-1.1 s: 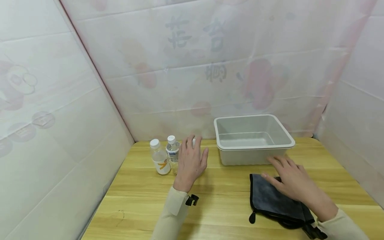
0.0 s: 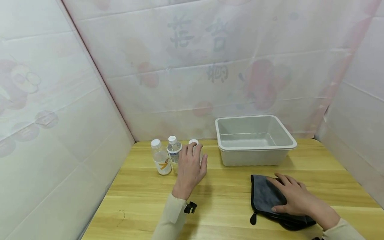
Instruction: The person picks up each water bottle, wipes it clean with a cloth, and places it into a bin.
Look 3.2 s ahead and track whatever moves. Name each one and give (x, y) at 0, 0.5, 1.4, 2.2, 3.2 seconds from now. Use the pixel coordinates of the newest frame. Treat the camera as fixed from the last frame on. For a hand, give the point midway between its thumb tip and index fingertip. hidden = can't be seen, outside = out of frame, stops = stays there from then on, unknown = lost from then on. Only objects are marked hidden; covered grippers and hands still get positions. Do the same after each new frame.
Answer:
gray cloth with black trim: (277, 202) (277, 201) (276, 196) (275, 185) (274, 165)
right hand: (275, 195) (278, 200) (278, 194) (281, 183) (283, 163)

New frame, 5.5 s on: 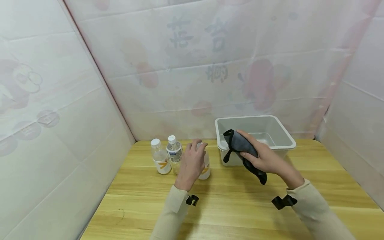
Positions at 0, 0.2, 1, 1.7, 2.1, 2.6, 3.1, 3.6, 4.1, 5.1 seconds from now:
gray cloth with black trim: (245, 151) (242, 151) (230, 146) (218, 147) (212, 146) (214, 152) (216, 158) (215, 160) (214, 161) (214, 163)
bottle with white and orange label: (203, 163) (203, 164) (208, 169) (208, 169) (207, 169) (206, 168) (207, 169) (206, 168) stops
left hand: (212, 148) (212, 149) (218, 154) (216, 156) stops
right hand: (246, 143) (243, 142) (233, 138) (222, 141) (218, 144) (216, 148) (222, 146) (218, 150) (216, 152) (213, 157)

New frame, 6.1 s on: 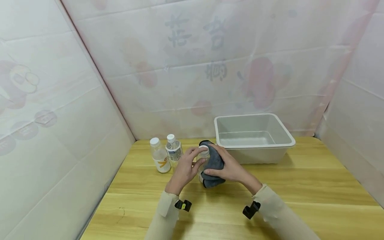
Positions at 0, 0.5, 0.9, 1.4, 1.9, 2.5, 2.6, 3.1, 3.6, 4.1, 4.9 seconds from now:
gray cloth with black trim: (214, 163) (214, 165) (214, 165) (215, 166) (215, 166) (215, 168) (216, 168) (216, 170) (216, 171) (216, 172) (217, 176)

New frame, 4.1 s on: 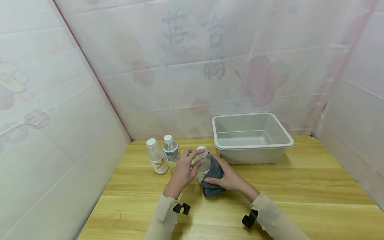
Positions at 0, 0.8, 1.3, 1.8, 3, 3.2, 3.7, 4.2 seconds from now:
gray cloth with black trim: (215, 173) (215, 177) (215, 178) (215, 178) (219, 177) (220, 176) (224, 174) (228, 172)
right hand: (214, 167) (214, 170) (214, 170) (214, 171) (218, 170) (220, 169) (224, 168) (227, 165)

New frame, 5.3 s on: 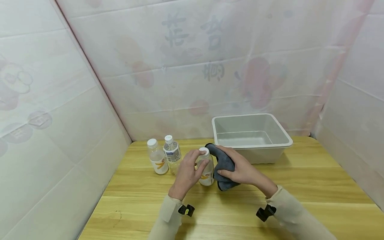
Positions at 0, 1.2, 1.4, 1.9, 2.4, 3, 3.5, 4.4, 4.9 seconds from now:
gray cloth with black trim: (224, 166) (215, 165) (215, 165) (214, 165) (213, 165) (213, 166) (214, 168) (214, 172) (214, 174)
right hand: (222, 159) (214, 158) (213, 158) (211, 158) (211, 158) (211, 158) (212, 160) (213, 164) (213, 165)

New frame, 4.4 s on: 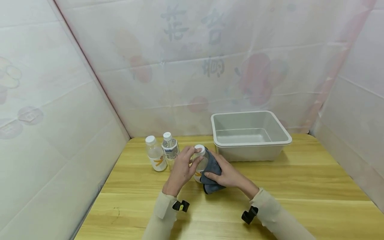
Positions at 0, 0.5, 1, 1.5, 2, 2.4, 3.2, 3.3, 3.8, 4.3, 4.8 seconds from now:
gray cloth with black trim: (212, 169) (212, 171) (213, 172) (213, 174) (213, 176) (215, 175) (221, 168) (221, 167) (222, 163) (220, 162) (219, 162)
right hand: (212, 162) (212, 163) (212, 165) (213, 166) (214, 168) (214, 167) (220, 161) (220, 160) (220, 157) (218, 156) (217, 155)

